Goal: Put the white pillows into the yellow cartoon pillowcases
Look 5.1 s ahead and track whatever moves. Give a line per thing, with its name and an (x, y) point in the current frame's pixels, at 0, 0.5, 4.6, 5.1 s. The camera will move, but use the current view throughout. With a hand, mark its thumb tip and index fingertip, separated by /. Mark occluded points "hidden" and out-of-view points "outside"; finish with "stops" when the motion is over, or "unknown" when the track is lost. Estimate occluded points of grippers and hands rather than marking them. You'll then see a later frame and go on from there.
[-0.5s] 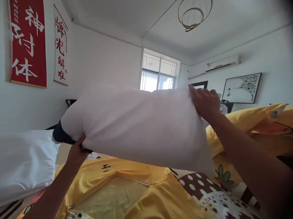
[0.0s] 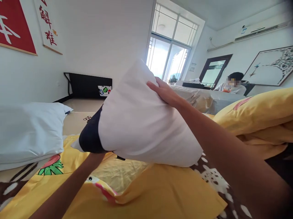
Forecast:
white pillow with navy side panel: (140, 125) (134, 143) (156, 138) (157, 138)
left hand: (117, 145)/(114, 133) (60, 129)/(73, 121) (111, 152)/(114, 155) unknown
right hand: (146, 82)/(146, 80) (99, 117)/(111, 112) (130, 171)/(118, 154) (132, 175)/(119, 153)

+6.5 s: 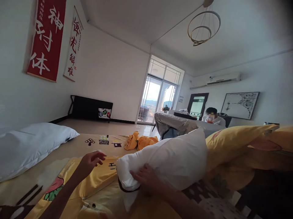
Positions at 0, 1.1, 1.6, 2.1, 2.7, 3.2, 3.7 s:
white pillow with navy side panel: (167, 161) (160, 153) (154, 152) (151, 153) (153, 153) (153, 141) (156, 151)
yellow cartoon pillowcase: (96, 192) (96, 192) (96, 192) (96, 192) (96, 192) (105, 185) (109, 192)
left hand: (100, 159)/(104, 157) (127, 175)/(126, 153) (124, 166)/(124, 164) (128, 176)/(129, 167) (111, 154)/(114, 151) (104, 178)/(107, 180) (110, 179)/(113, 178)
right hand: (137, 180)/(131, 172) (130, 156)/(127, 158) (130, 163)/(123, 156) (136, 168)/(128, 154) (140, 155)/(137, 150) (144, 129)/(147, 128) (144, 139)/(142, 138)

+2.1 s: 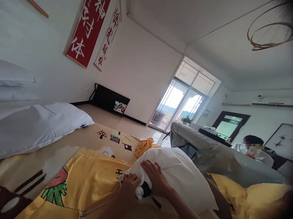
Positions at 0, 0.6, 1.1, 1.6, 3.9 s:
white pillow with navy side panel: (173, 179) (178, 182) (194, 176) (197, 194) outside
yellow cartoon pillowcase: (94, 189) (94, 189) (110, 205) (111, 215) (103, 179)
left hand: (137, 199)/(139, 185) (128, 171)/(130, 165) (109, 192)/(111, 194) (115, 193)/(117, 191) (119, 177)/(118, 179)
right hand: (148, 191)/(141, 166) (158, 176)/(155, 167) (181, 150)/(182, 149) (173, 162)/(169, 159) outside/(118, 193)

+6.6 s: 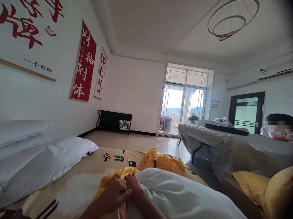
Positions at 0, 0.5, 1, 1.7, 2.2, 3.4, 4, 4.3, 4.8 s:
white pillow with navy side panel: (179, 196) (166, 190) (173, 205) (169, 197) (166, 191) (160, 189) (159, 189) (160, 190) (159, 203)
yellow cartoon pillowcase: (112, 186) (109, 184) (108, 198) (109, 206) (119, 194) (123, 187) (121, 193) (112, 192) (94, 199)
left hand: (132, 194)/(123, 203) (123, 207)/(121, 204) outside (111, 193)/(113, 197) (88, 171)/(93, 180) (95, 170)/(98, 171) (93, 182)/(92, 186) (64, 173)/(62, 174) outside/(120, 218)
right hand: (123, 185)/(123, 181) (125, 203)/(120, 196) outside/(131, 216) unknown

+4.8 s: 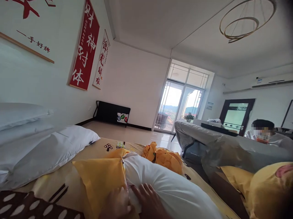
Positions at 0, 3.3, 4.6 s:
yellow cartoon pillowcase: (105, 186) (117, 185) (122, 187)
left hand: (131, 206)/(130, 202) (100, 159)/(106, 163) unknown
right hand: (135, 212)/(131, 187) (133, 163)/(136, 167) (119, 145)/(117, 143)

